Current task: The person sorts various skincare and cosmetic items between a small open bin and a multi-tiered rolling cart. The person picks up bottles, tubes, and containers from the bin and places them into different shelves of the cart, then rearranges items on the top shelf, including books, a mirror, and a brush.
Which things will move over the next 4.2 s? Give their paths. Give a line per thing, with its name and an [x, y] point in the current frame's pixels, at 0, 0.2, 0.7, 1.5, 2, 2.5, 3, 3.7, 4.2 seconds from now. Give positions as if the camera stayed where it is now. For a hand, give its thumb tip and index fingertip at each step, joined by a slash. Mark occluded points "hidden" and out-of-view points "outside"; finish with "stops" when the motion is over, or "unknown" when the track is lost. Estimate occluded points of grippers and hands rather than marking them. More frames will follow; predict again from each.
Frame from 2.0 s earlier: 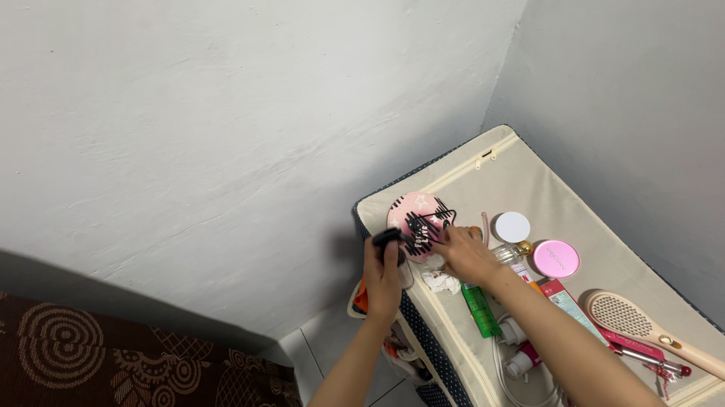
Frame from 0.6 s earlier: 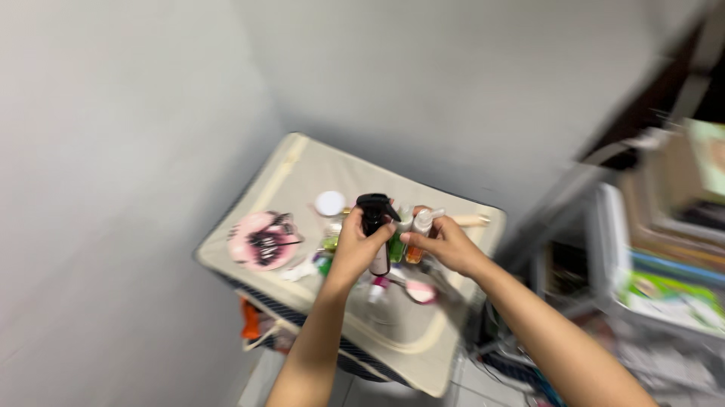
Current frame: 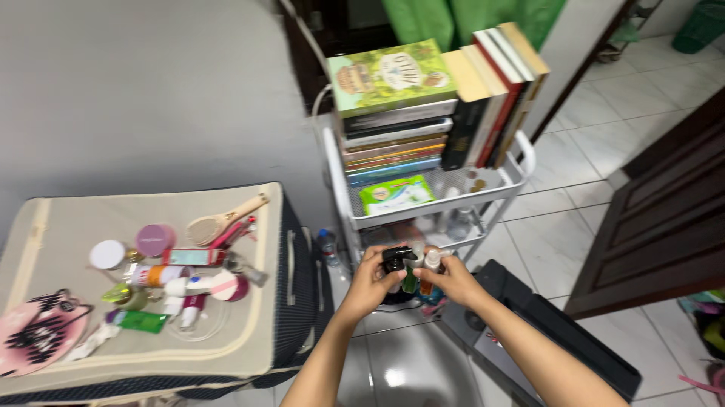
black-topped spray bottle: [395, 266] [444, 254] [456, 224] [450, 223] [451, 220] [448, 221] [440, 222] stops
small orange and green pump bottles: [424, 276] [469, 266] [476, 228] [465, 227] [465, 224] [465, 223] [465, 221] [457, 224] [457, 224]
left hand: [402, 274]/[402, 250] [452, 264]/[451, 238] [460, 231]/[456, 220] [455, 229]/[444, 217] [456, 228]/[443, 214] [456, 227]/[441, 215] [450, 233]/[430, 216] [395, 284]/[389, 281] [277, 392]/[282, 390]
right hand: [414, 273]/[411, 257] [464, 263]/[460, 248] [472, 229]/[470, 218] [461, 228]/[459, 220] [460, 224]/[461, 215] [461, 226]/[469, 208] [469, 230]/[480, 205] [475, 238]/[473, 234] [368, 278]/[365, 276]

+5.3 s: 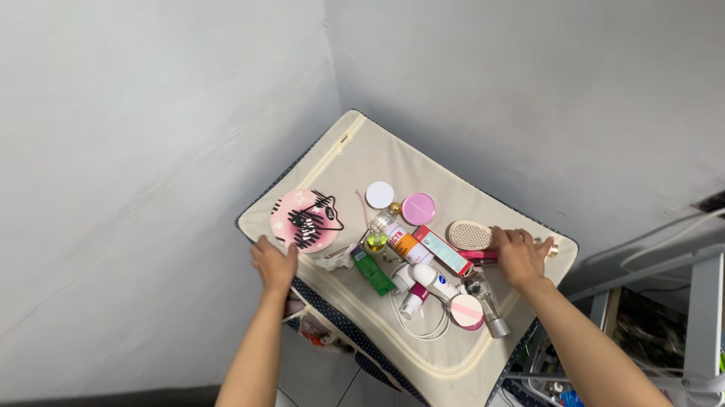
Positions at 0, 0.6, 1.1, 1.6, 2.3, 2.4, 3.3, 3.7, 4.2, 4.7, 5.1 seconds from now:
round pink mirror with wire stand: [305, 220] [304, 225] [271, 241] [288, 360] [349, 402] [372, 400] outside outside outside outside outside
beige hairbrush: [493, 239] [516, 256] outside outside outside outside outside stops
left hand: [295, 245]/[266, 233] [292, 241]/[268, 240] [259, 256]/[238, 255] [280, 361]/[260, 350] outside outside outside outside outside outside outside
right hand: [507, 252]/[498, 231] [519, 275]/[529, 256] outside outside outside outside outside outside outside outside outside

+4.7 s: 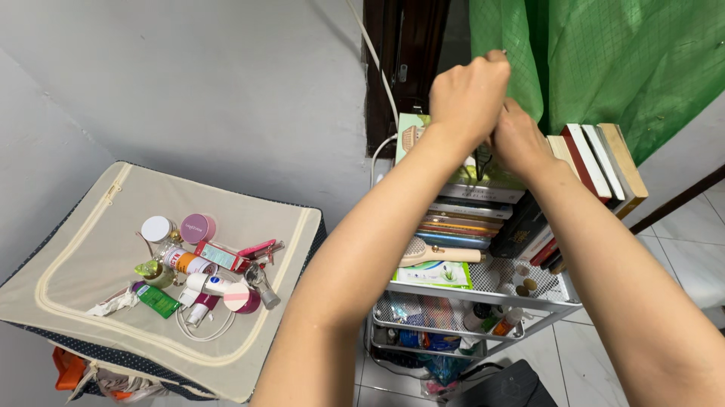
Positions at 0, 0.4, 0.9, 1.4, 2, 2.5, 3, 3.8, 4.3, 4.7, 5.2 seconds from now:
round pink mirror with wire stand: [496, 59] [490, 100] [478, 98] [479, 93] hidden hidden hidden [456, 134] stops
white roll-on deodorant: [207, 284] [207, 284] [207, 284] [207, 284] [207, 284] [207, 284] [220, 270] [262, 336] [445, 302] hidden hidden
magenta jar with pink striped lid: [241, 297] [241, 297] [241, 297] [241, 297] [241, 297] [241, 297] [234, 288] [393, 331] [460, 315] [443, 303] [441, 307]
left hand: [489, 76]/[486, 67] [482, 144]/[463, 83] [438, 156]/[444, 123] [436, 151]/[441, 122] [241, 384]/[235, 375] [164, 378]/[155, 379] [221, 262]/[194, 263] [275, 339]/[250, 324] [450, 310]/[447, 290] [434, 291]/[428, 279] [439, 292]/[440, 281]
right hand: [482, 129]/[486, 107] [486, 122]/[488, 108] [489, 126]/[489, 107] [496, 132]/[496, 115] [413, 255]/[419, 253] [245, 309]/[245, 277] [237, 303]/[235, 277] [381, 344]/[397, 312] [455, 326]/[466, 303] [441, 311]/[453, 289] [437, 317]/[449, 294]

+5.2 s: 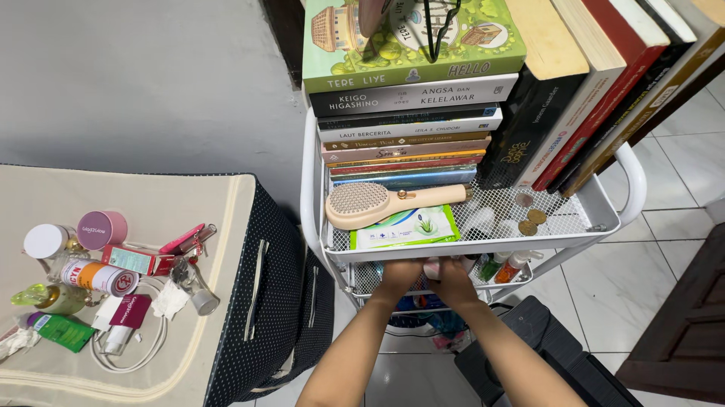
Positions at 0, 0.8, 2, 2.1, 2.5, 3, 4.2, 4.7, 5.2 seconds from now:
magenta tube with white cap: [127, 320] [127, 320] [127, 320] [127, 320] [133, 312] [73, 372] [417, 274] hidden hidden
clear bottle with silver cap: [195, 287] [195, 287] [195, 287] [195, 287] [186, 278] [238, 319] [494, 281] [483, 274] hidden
left hand: [426, 254]/[425, 240] [452, 247]/[448, 239] outside/[65, 401] [92, 375]/[67, 366] [141, 337]/[120, 327] [72, 392]/[51, 372] [421, 276]/[417, 263] [435, 260]/[430, 254] [436, 263]/[433, 250]
right hand: [430, 284]/[440, 253] [452, 288]/[455, 266] [201, 317]/[203, 285] [203, 307]/[211, 276] [199, 294]/[215, 273] [246, 335]/[259, 312] [497, 296]/[498, 274] [487, 290]/[482, 264] [483, 284]/[480, 268]

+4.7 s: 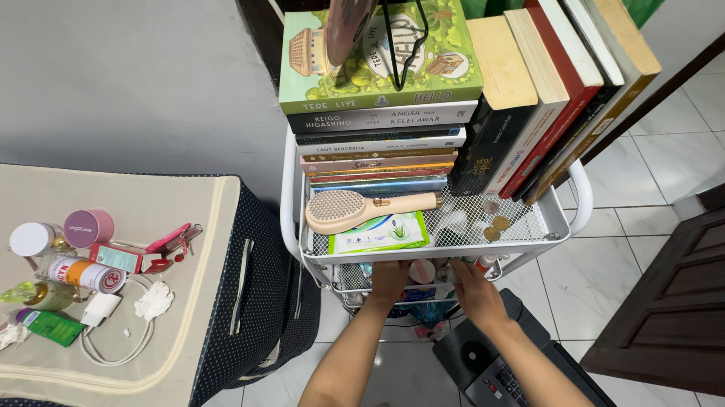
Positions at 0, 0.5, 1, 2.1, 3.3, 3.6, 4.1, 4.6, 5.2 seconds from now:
yellow-green perfume bottle: [40, 294] [40, 294] [40, 294] [40, 294] outside outside [284, 356] [376, 268] hidden
white and orange powder bottle: [85, 274] [85, 274] [85, 274] [85, 274] [82, 265] [136, 282] [394, 310] [424, 272] [404, 265]
left hand: [411, 255]/[406, 249] [413, 258]/[410, 245] [386, 298]/[382, 276] outside [23, 299]/outside outside [295, 367]/[272, 341] [390, 276]/[374, 258] [392, 254]/[386, 238]
right hand: [457, 284]/[454, 260] [454, 279]/[452, 263] [458, 290]/[449, 259] [121, 322]/[120, 300] [99, 291]/[112, 265] [129, 319]/[141, 288] [374, 334]/[384, 309] [408, 286]/[421, 271] [395, 275]/[408, 254]

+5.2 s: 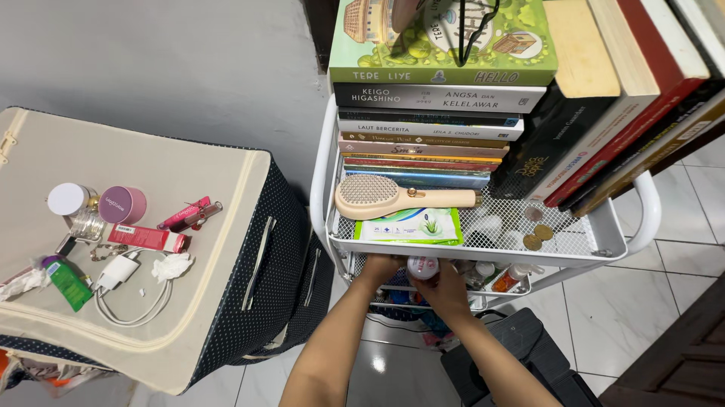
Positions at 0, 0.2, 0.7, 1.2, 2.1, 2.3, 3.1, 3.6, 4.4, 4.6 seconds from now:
red cosmetic carton: [147, 239] [147, 239] [147, 239] [147, 239] [150, 231] [155, 235] [54, 265] [46, 254] [206, 238] [226, 235]
pink and dark red lip tubes: [190, 215] [190, 215] [190, 215] [190, 215] [181, 211] [179, 211] [181, 216] [340, 220] [481, 211] [486, 223]
left hand: [409, 256]/[405, 237] [412, 254]/[410, 232] [406, 254]/[401, 237] [245, 334]/[235, 321] [136, 241]/[141, 215] [136, 242]/[144, 223] [62, 265]/[30, 252] [50, 259]/[20, 252] [214, 247]/[190, 232] [236, 246]/[213, 226]
right hand: [411, 278]/[428, 259] [412, 281]/[428, 253] [416, 283]/[430, 254] [293, 308]/[292, 292] [189, 215]/[177, 201] [188, 217]/[182, 202] [170, 224]/[172, 238] [342, 222]/[335, 243] [498, 228]/[495, 198] [505, 232]/[493, 210]

